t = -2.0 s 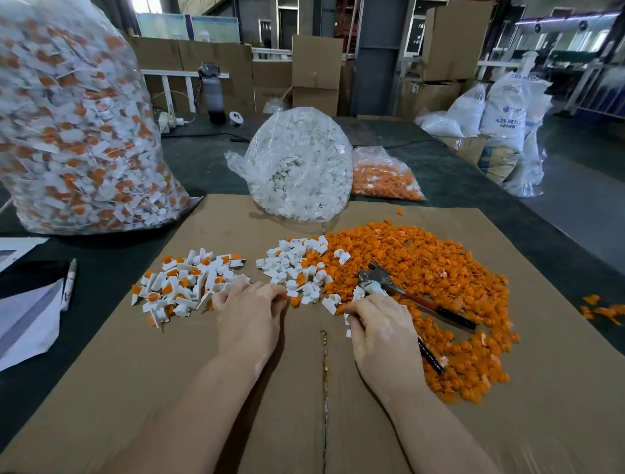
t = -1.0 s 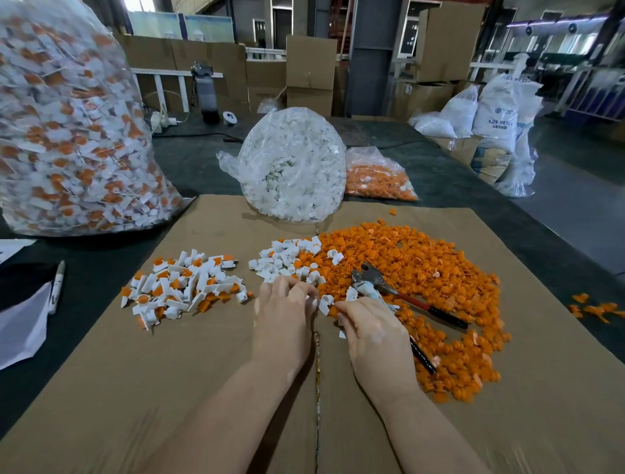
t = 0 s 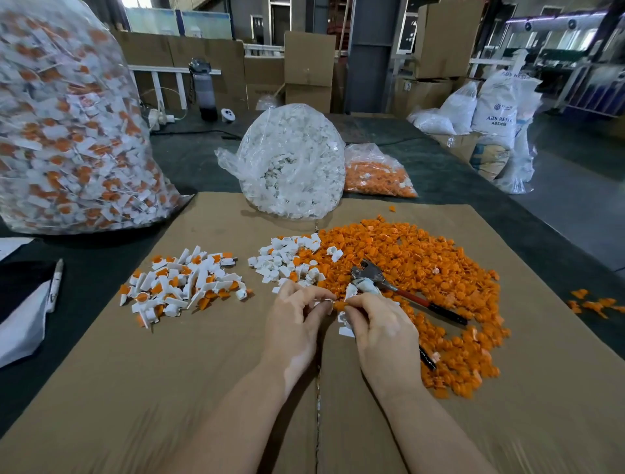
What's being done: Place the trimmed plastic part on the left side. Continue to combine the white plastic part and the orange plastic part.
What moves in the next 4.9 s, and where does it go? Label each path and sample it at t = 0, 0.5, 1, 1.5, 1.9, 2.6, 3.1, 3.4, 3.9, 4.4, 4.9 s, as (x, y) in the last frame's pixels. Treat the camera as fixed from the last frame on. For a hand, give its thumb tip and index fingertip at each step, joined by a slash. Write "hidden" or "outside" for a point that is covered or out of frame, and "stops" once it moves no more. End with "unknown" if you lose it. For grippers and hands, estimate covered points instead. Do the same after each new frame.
pliers with red and black handles: (380, 283) (380, 283) (380, 283) (380, 283) (380, 283) (380, 283) (380, 283) (376, 291) (370, 276) (344, 292) (343, 292)
small white plastic part: (323, 303) (324, 300) (328, 303) (330, 306) (323, 300) (324, 303) (325, 301) (321, 294) (319, 285) (308, 273) (309, 274)
small orange plastic part: (339, 305) (337, 305) (335, 309) (336, 311) (330, 304) (329, 308) (329, 302) (328, 298) (324, 287) hidden hidden
left hand: (329, 299)/(339, 295) (324, 301)/(328, 284) (329, 312)/(330, 302) (329, 307)/(332, 300) (320, 305)/(325, 288) (325, 308)/(332, 296) (331, 305)/(333, 296) (324, 297)/(324, 286) (322, 288)/(319, 279) (310, 280)/(309, 274) (312, 279)/(309, 272)
right hand: (348, 311)/(349, 309) (343, 307)/(346, 309) (339, 317)/(354, 328) (337, 315)/(349, 328) (332, 312)/(337, 307) (334, 312)/(329, 293) (334, 313)/(332, 298) (382, 294)/(406, 276) (371, 282)/(393, 293) (350, 309)/(355, 329) (341, 302)/(349, 322)

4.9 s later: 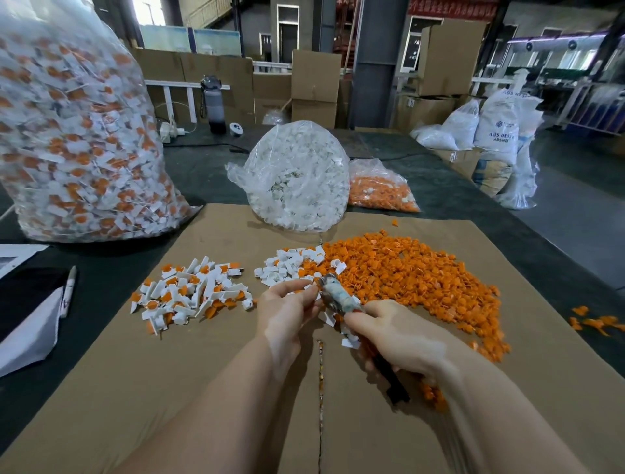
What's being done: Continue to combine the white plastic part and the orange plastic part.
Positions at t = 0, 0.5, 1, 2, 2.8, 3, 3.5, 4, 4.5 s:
pliers with red and black handles: (347, 304) (347, 310) (359, 304) (389, 299) stops
small white plastic part: (313, 285) (315, 294) (318, 300) (336, 316) hidden hidden hidden hidden hidden
small white plastic part: hidden hidden hidden hidden (327, 317) (327, 317) (325, 320) (329, 312) (315, 310)
left hand: (316, 290)/(313, 283) (317, 298)/(314, 289) (312, 299)/(318, 288) (341, 326)/(344, 303) (283, 296)/(285, 289) (242, 293)/(244, 282) (331, 335)/(334, 315) (333, 313)/(337, 298) (321, 307)/(320, 307)
right hand: (345, 313)/(352, 334) (341, 320)/(369, 341) (354, 317)/(367, 317) (349, 324)/(346, 319) (364, 327)/(358, 321) (355, 329)/(358, 329) (346, 327)/(353, 328) (361, 316)/(355, 316) (366, 327)/(365, 318)

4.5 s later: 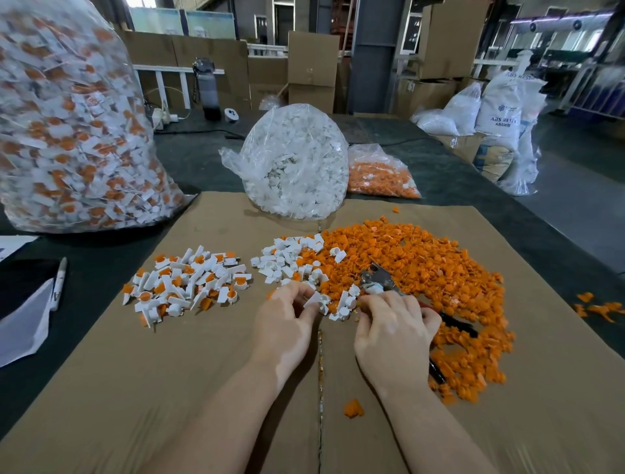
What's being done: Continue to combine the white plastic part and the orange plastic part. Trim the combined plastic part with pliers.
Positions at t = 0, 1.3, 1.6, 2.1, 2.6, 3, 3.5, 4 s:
small white plastic part: (314, 300) (331, 303) (331, 303) (330, 305) (330, 306) (329, 303) (324, 289) (324, 290)
small orange plastic part: hidden (344, 307) (340, 307) (338, 309) (336, 309) (334, 301) (332, 293) (332, 294)
left hand: (320, 297)/(320, 297) (335, 304)/(334, 297) (334, 306)/(334, 298) (332, 306)/(336, 302) (329, 305)/(336, 299) (337, 302)/(334, 299) (331, 291)/(327, 288) (330, 291)/(325, 288)
right hand: (367, 317)/(366, 307) (350, 306)/(346, 305) (342, 313)/(353, 323) (337, 319)/(349, 326) (339, 314)/(336, 295) (337, 314)/(337, 297) (388, 305)/(411, 302) (389, 301)/(411, 300)

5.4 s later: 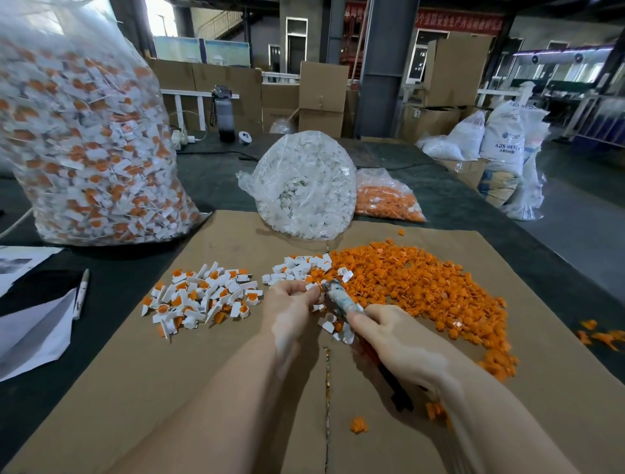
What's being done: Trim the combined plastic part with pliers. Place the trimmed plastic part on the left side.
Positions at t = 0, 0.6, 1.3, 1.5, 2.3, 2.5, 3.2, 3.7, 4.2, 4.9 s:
pliers with red and black handles: (349, 308) (348, 310) (350, 316) (361, 311) (388, 304) stops
small white plastic part: (312, 287) (312, 288) (315, 298) (312, 297) (328, 317) (330, 318) hidden hidden hidden hidden
left hand: (317, 287)/(314, 290) (318, 293)/(318, 296) (322, 302)/(325, 301) (314, 298)/(317, 302) (326, 320)/(332, 300) (339, 328)/(339, 302) (254, 297)/(257, 285) (314, 313)/(322, 305) (329, 322)/(336, 314) (336, 328)/(337, 309)
right hand: (347, 305)/(353, 335) (342, 317)/(350, 342) (338, 321)/(359, 340) (353, 316)/(370, 325) (339, 325)/(337, 324) (339, 327)/(337, 324) (352, 331)/(354, 328) (344, 336)/(347, 329) (352, 325)/(348, 315) (356, 331)/(346, 317)

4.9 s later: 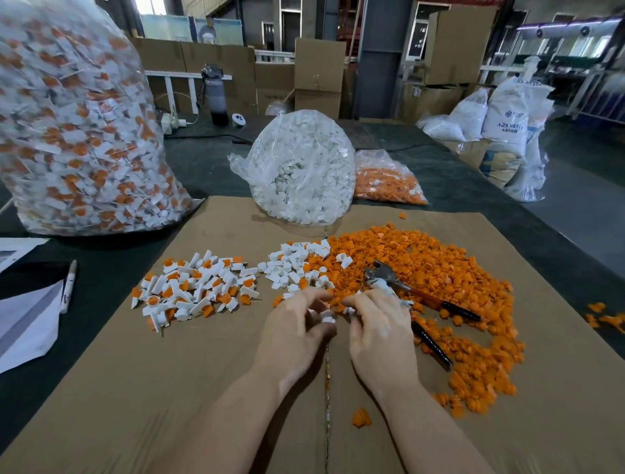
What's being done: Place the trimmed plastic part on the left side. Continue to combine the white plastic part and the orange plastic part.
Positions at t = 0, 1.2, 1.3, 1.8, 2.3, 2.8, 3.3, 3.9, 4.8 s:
pliers with red and black handles: (391, 288) (391, 288) (391, 288) (391, 288) (391, 288) (391, 288) (388, 292) (366, 279) (345, 300)
small white plastic part: (327, 318) (332, 302) (329, 300) (335, 308) (326, 301) (326, 303) (322, 295) (322, 282) (309, 285)
small orange plastic part: hidden (341, 306) (338, 304) (336, 306) (335, 307) (335, 308) (329, 298) (328, 286) hidden
left hand: (335, 317)/(336, 298) (334, 303)/(333, 304) (332, 302)/(332, 304) (335, 308)/(338, 310) (325, 302)/(328, 294) (329, 303)/(332, 296) (331, 294)/(328, 289) (325, 286)/(321, 281) (314, 288)/(314, 284)
right hand: (356, 320)/(346, 305) (347, 305)/(346, 306) (344, 305)/(348, 309) (343, 317)/(350, 326) (334, 313)/(335, 291) (336, 311)/(331, 293) (396, 296)/(414, 274) (368, 288)/(384, 298) (346, 315)/(355, 329)

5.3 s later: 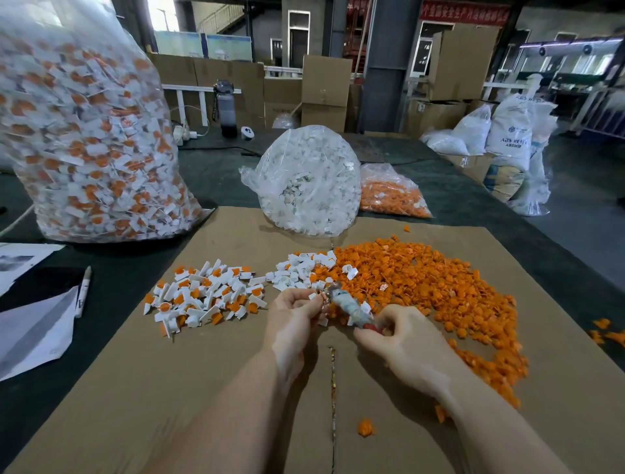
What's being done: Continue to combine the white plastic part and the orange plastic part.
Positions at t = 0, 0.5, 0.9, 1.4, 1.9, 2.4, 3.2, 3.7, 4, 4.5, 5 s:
pliers with red and black handles: (357, 312) (398, 309) (400, 304) stops
small white plastic part: (315, 296) (329, 298) (340, 318) (341, 325) (339, 317) hidden hidden hidden hidden hidden hidden
left hand: (322, 298)/(319, 293) (330, 303)/(341, 293) (335, 313)/(347, 303) (350, 330)/(352, 307) (346, 328)/(346, 303) (320, 309)/(326, 295) (295, 302)/(293, 297) (336, 309)/(340, 294) (331, 310)/(329, 304) (328, 315)/(321, 302) (336, 310)/(344, 295)
right hand: (351, 322)/(371, 331) (388, 321)/(421, 303) (348, 331)/(344, 326) (348, 335)/(350, 336) (361, 318)/(356, 314) (352, 326)/(353, 321) (355, 328)/(353, 325) (351, 331)/(346, 323) (358, 328)/(354, 320) (356, 329)/(353, 322) (358, 326)/(355, 317)

